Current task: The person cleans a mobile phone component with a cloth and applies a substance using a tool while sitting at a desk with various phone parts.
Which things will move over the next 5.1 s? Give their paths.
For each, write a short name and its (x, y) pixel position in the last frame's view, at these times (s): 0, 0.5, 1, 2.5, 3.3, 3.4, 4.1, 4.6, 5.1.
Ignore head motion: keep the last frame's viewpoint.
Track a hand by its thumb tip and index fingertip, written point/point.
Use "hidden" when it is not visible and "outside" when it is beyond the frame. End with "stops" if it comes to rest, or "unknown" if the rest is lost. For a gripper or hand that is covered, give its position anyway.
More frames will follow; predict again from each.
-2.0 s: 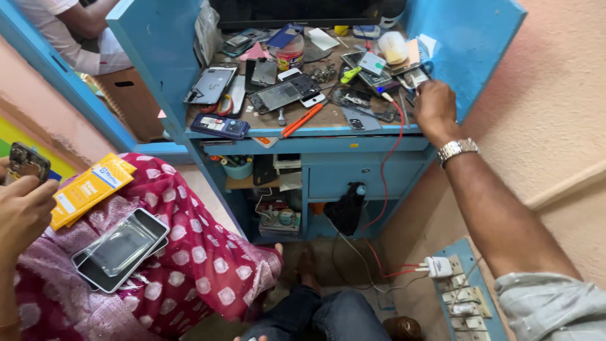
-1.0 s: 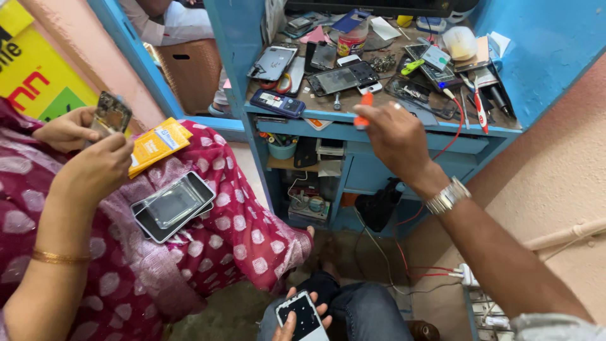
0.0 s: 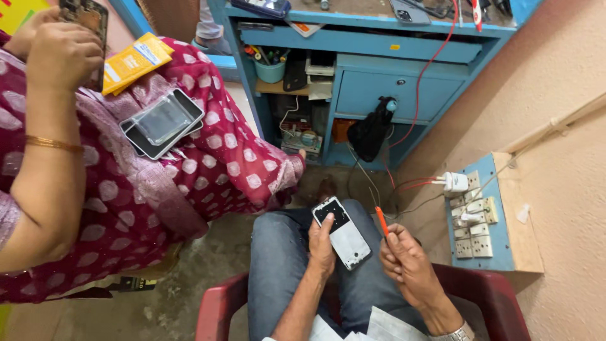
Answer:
orange utility knife: (383, 224) (382, 239) (376, 244) (369, 232) (366, 231) stops
white and black phone frame: (341, 233) (344, 232) (343, 234) (348, 242) stops
right hand: (395, 234)/(385, 233) (388, 242)/(376, 234) (382, 258)/(371, 229) (366, 225)/(361, 213) (358, 225)/(358, 214) stops

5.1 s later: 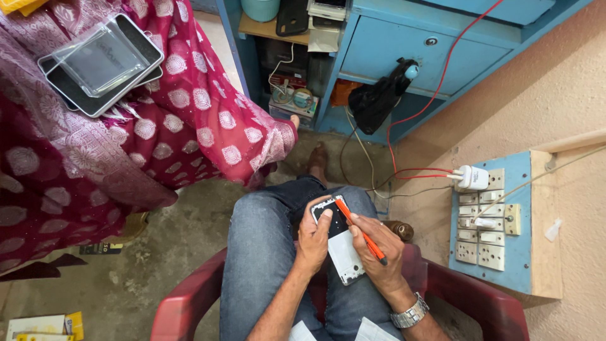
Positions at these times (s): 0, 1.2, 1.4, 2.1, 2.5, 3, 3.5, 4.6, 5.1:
white and black phone frame: (341, 241) (341, 240) (341, 240) (341, 240) (342, 239) (341, 239) (341, 239) (338, 237) (349, 219)
left hand: (328, 211)/(330, 199) (329, 211)/(330, 200) (328, 211)/(330, 200) (328, 211)/(329, 199) (328, 210)/(329, 199) (328, 210)/(330, 199) (328, 210)/(329, 199) (326, 209)/(325, 197) (331, 225)/(316, 203)

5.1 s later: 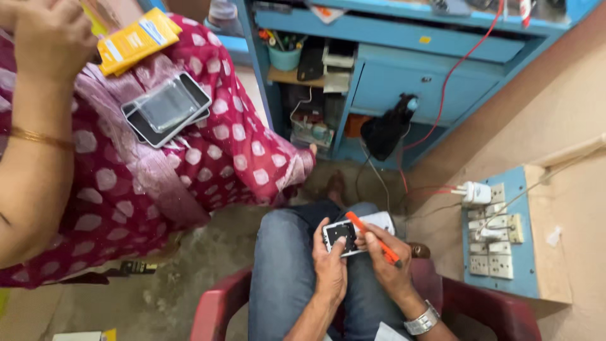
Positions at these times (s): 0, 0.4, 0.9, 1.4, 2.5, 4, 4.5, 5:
orange utility knife: (374, 239) (362, 251) (364, 255) (364, 255) (357, 255) (389, 243) (407, 236) (383, 244)
left hand: (341, 240)/(327, 220) (336, 240)/(332, 224) (337, 240)/(335, 227) stops
right hand: (364, 237)/(359, 226) (360, 251)/(356, 237) (361, 254)/(356, 237) (361, 256)/(358, 241) (353, 254)/(351, 243) (386, 241)/(386, 231) (403, 234)/(404, 223) (384, 242)/(384, 230)

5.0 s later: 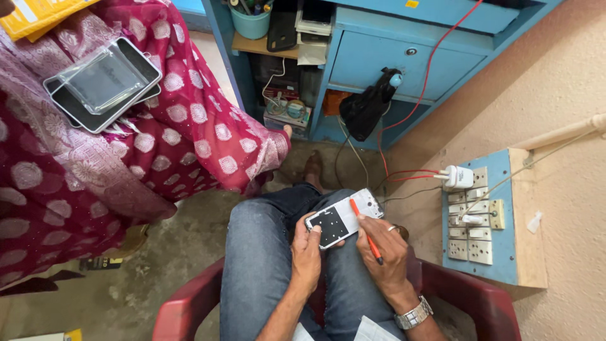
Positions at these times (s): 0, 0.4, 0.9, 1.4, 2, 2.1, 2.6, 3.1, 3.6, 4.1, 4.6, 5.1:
orange utility knife: (365, 230) (352, 237) (360, 231) (336, 243) (360, 232) (376, 223) (374, 223) (332, 246) (354, 234) (386, 220) (372, 221) (361, 231)
white and black phone frame: (344, 219) (345, 217) (346, 215) (346, 211) (344, 215) (342, 216) (343, 215) (349, 213) (344, 216) (342, 215) (350, 240) (351, 241)
left hand: (317, 226)/(319, 212) (318, 223)/(319, 210) (320, 225)/(320, 212) (321, 223)/(316, 207) (318, 223)/(315, 206) (318, 223)/(316, 206) (318, 223)/(317, 206) (319, 226)/(315, 205) (318, 222)/(316, 205) (317, 225)/(316, 209) (345, 270)/(335, 262) (312, 205)/(317, 207)
right hand: (367, 228)/(367, 216) (352, 234)/(352, 222) (351, 233)/(350, 220) (333, 244)/(331, 231) (356, 232)/(356, 220) (371, 224)/(372, 211) (367, 223)/(369, 212) (328, 246)/(324, 234) (352, 232)/(351, 220) (383, 219)/(385, 206) (379, 222)/(368, 209) (364, 230)/(355, 218)

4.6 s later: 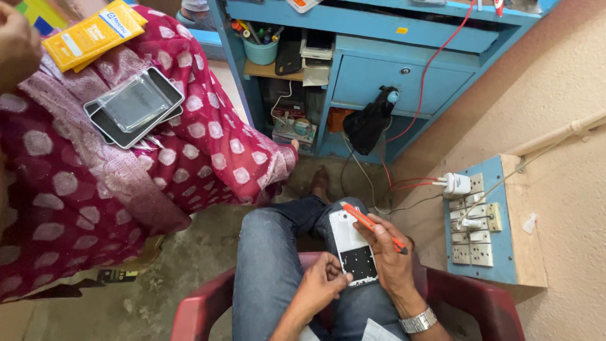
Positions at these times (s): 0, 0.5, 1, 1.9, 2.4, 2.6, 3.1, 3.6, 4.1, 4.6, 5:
orange utility knife: (374, 227) (364, 236) (361, 244) (358, 245) (364, 243) (366, 243) (372, 240) (366, 241) (348, 247) (354, 245) (366, 240)
white and black phone frame: (354, 246) (354, 247) (356, 250) (355, 249) (354, 250) (354, 249) (352, 251) (352, 249) (351, 243) (354, 246) (343, 255)
left hand: (350, 276)/(340, 269) (316, 213)/(322, 215) (346, 233)/(344, 227) (345, 234)/(343, 225) (344, 233)/(342, 222) (344, 234)/(342, 223) (343, 233)/(342, 223) (343, 233)/(342, 223) (340, 233)/(340, 222) (342, 232)/(343, 222) (339, 232)/(343, 218)
right hand: (381, 227)/(370, 216) (367, 236)/(358, 225) (359, 243)/(357, 230) (357, 244)/(355, 232) (360, 242)/(360, 230) (362, 241)/(363, 230) (371, 238)/(373, 226) (360, 242)/(363, 229) (342, 252)/(341, 235) (353, 245)/(350, 232) (362, 239)/(360, 228)

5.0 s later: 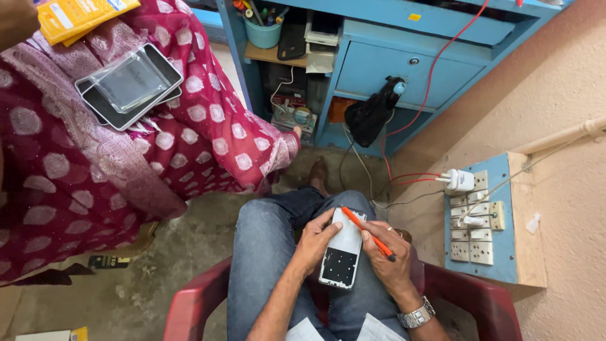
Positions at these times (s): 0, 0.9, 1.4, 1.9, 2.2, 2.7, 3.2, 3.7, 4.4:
orange utility knife: (367, 233) (362, 234) (365, 234) (365, 237) (370, 230) (365, 236) (357, 236) (372, 229) (384, 229)
white and black phone frame: (343, 247) (341, 246) (339, 247) (336, 248) (336, 248) (353, 238) (353, 241) (352, 241) (353, 233)
left hand: (340, 224)/(344, 210) (340, 224)/(345, 209) (338, 223)/(344, 208) (338, 223)/(342, 208) (338, 224)/(343, 209) (342, 224)/(337, 215) (342, 225)/(339, 216) (342, 224)/(338, 213) (341, 225)/(328, 212)
right hand: (363, 232)/(362, 221) (359, 234)/(357, 223) (360, 234)/(357, 222) (361, 235)/(358, 224) (369, 229)/(367, 216) (364, 234)/(362, 221) (352, 234)/(350, 221) (367, 228)/(369, 214) (379, 227)/(379, 214)

